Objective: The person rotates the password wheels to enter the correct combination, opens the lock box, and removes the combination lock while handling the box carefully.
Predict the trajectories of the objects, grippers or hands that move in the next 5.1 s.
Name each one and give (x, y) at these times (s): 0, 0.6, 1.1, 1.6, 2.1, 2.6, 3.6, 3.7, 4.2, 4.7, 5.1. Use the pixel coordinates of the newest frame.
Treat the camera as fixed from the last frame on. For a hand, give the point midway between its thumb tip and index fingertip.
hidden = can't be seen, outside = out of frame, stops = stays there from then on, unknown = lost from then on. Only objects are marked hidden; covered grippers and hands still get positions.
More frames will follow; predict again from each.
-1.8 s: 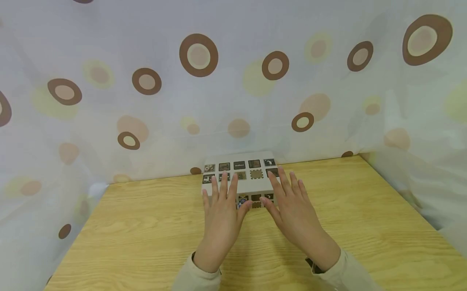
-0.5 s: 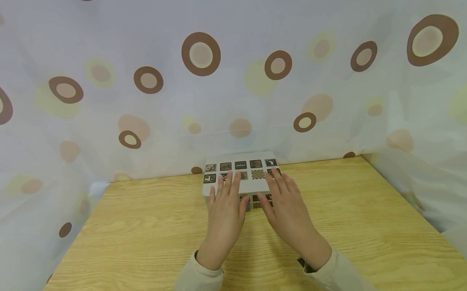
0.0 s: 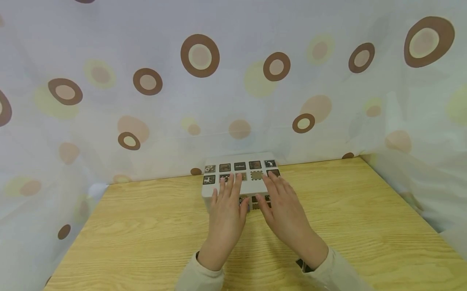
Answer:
left hand: (250, 185) (249, 185) (249, 187) (250, 190) (251, 192) (250, 193) (249, 196) (248, 196) (249, 197) stops
right hand: (264, 185) (263, 187) (263, 187) (263, 187) (264, 188) (263, 189) (260, 193) (260, 193) (259, 195) (257, 197) (255, 198)

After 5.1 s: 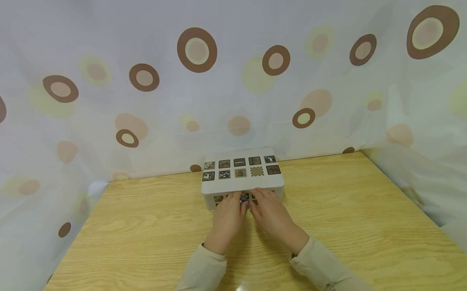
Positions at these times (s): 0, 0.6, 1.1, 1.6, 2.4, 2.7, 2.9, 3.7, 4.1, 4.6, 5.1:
left hand: (249, 197) (248, 201) (247, 203) stops
right hand: (255, 195) (255, 198) (255, 200) (254, 202) stops

